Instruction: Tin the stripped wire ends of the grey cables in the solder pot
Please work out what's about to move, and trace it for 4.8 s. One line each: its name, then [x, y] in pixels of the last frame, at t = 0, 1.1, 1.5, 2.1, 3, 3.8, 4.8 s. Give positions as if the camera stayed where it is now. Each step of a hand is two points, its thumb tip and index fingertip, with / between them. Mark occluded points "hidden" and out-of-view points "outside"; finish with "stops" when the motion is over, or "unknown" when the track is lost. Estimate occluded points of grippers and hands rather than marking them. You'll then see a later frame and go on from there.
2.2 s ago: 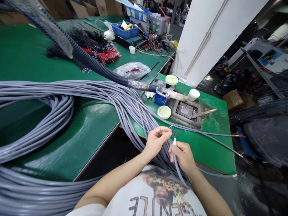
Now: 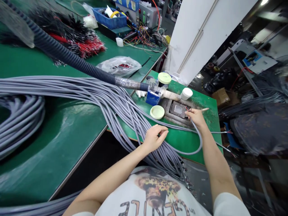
grey cable with stripped wire ends: [200, 138] [201, 142] [204, 161] [206, 174] [208, 163] [224, 189] hidden
grey cable with stripped wire ends: [218, 145] [218, 145] [218, 145] [218, 145] [218, 145] [218, 145] [218, 156]
left hand: [167, 132]/[168, 131] [166, 132]/[167, 132] [167, 132]/[167, 132] [166, 132]/[167, 133] [167, 133]/[167, 132] [169, 135]/[169, 134] [184, 150]/[184, 149]
right hand: [186, 112]/[188, 116] [184, 115]/[186, 120] [193, 129]/[191, 142] [193, 143]/[190, 151] [193, 137]/[191, 144] [251, 177]/[242, 174] [232, 159]/[226, 157]

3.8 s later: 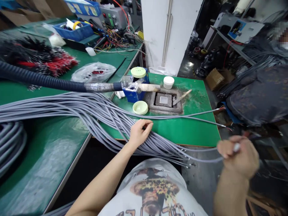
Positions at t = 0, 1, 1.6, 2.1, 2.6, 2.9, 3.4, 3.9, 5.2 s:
grey cable with stripped wire ends: [205, 121] [185, 134] [194, 160] [170, 165] [174, 161] [173, 149] [170, 141] [175, 130] [185, 118]
left hand: [152, 125]/[152, 124] [165, 134]/[166, 133] [159, 144]/[163, 132] [156, 131]/[157, 138] [151, 123]/[152, 127] [150, 125]/[152, 127] [147, 123]/[149, 126] [150, 131]/[151, 130] [150, 131]/[151, 130]
right hand: [236, 141]/[227, 141] [209, 128]/[204, 129] [191, 130]/[187, 128] [160, 139]/[162, 147] [159, 137]/[158, 136] [157, 127]/[154, 125] [148, 115]/[149, 118] [140, 103]/[143, 106] [165, 98]/[167, 101]

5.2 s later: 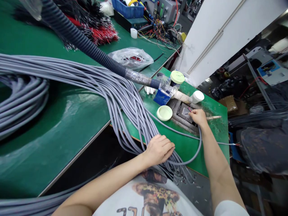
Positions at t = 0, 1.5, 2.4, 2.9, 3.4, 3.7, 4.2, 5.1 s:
grey cable with stripped wire ends: [200, 141] [189, 159] [189, 154] [202, 139] [200, 141] [203, 143] [195, 161] [189, 161]
left hand: [173, 148]/[174, 146] [170, 117]/[169, 119] [174, 145]/[174, 144] [173, 145]/[174, 144] [174, 145]/[174, 144] [174, 144]/[176, 143] [181, 131]/[181, 132] [181, 140]/[182, 142]
right hand: [190, 113]/[191, 117] [171, 117]/[173, 122] [167, 112]/[168, 115] [189, 111]/[191, 116] [190, 114]/[191, 117] [193, 115]/[194, 120] [182, 133]/[183, 139] [185, 141]/[186, 141]

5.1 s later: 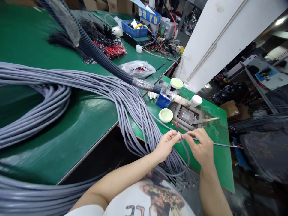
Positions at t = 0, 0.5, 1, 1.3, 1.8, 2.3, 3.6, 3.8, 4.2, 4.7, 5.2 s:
grey cable with stripped wire ends: [188, 154] [186, 155] [184, 154] [202, 150] [202, 116] [195, 114] [211, 119] [214, 120] [193, 168] [185, 171] [185, 173]
left hand: [181, 135]/[181, 138] [180, 137]/[178, 140] [173, 129]/[175, 131] [174, 133]/[176, 130] [168, 142]/[171, 138] [167, 140]/[170, 137] [167, 139]/[170, 135] [167, 139]/[170, 135] [172, 135]/[177, 143] [173, 140]/[176, 146] [172, 141]/[177, 144]
right hand: [184, 136]/[185, 137] [182, 131]/[180, 131] [184, 141]/[178, 135] [187, 134]/[183, 128] [178, 106]/[175, 106] [171, 104]/[169, 106] [195, 106]/[193, 107] [197, 106]/[194, 107] [182, 150]/[175, 149] [183, 162]/[172, 159] [183, 163]/[173, 158]

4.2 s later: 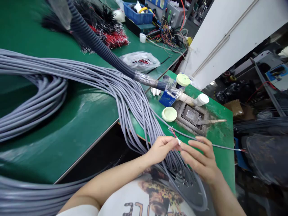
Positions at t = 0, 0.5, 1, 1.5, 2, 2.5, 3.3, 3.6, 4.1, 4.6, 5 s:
grey cable with stripped wire ends: [199, 180] [189, 180] [189, 182] [188, 182] [188, 181] [186, 182] [185, 181] [185, 175] [183, 174] stops
left hand: [177, 140]/[181, 148] [177, 145]/[180, 151] [177, 145]/[181, 149] [174, 143]/[180, 147] [175, 142]/[179, 146] [175, 144]/[179, 148] [179, 148]/[178, 159] [174, 142]/[174, 137] [174, 138]/[173, 136] [175, 136]/[173, 135] [174, 136]/[171, 137]
right hand: [187, 157]/[180, 157] [187, 169]/[175, 165] [186, 170]/[176, 165] [185, 169]/[175, 164] [184, 168]/[176, 164] [185, 171]/[176, 165] [178, 154]/[173, 160] [178, 150]/[174, 157] [175, 148]/[172, 153] stops

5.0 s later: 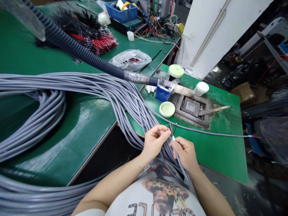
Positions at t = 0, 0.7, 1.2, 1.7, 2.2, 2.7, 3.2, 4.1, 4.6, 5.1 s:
grey cable with stripped wire ends: [181, 167] [181, 168] [186, 165] [185, 160] [188, 156] [197, 140] [195, 136] [206, 134] [208, 136] [207, 151]
left hand: [170, 131]/[168, 131] [171, 130]/[170, 130] [171, 135]/[170, 135] [168, 130]/[168, 131] [170, 126]/[170, 127] [175, 133]/[177, 125] [174, 134]/[177, 127] stops
right hand: [172, 142]/[170, 148] [171, 143]/[170, 149] [173, 140]/[172, 144] [172, 131]/[172, 132] [174, 124]/[175, 127] [170, 107]/[175, 111] [167, 108]/[172, 110] [193, 106]/[198, 110] [194, 105]/[199, 110] [193, 120]/[194, 128]

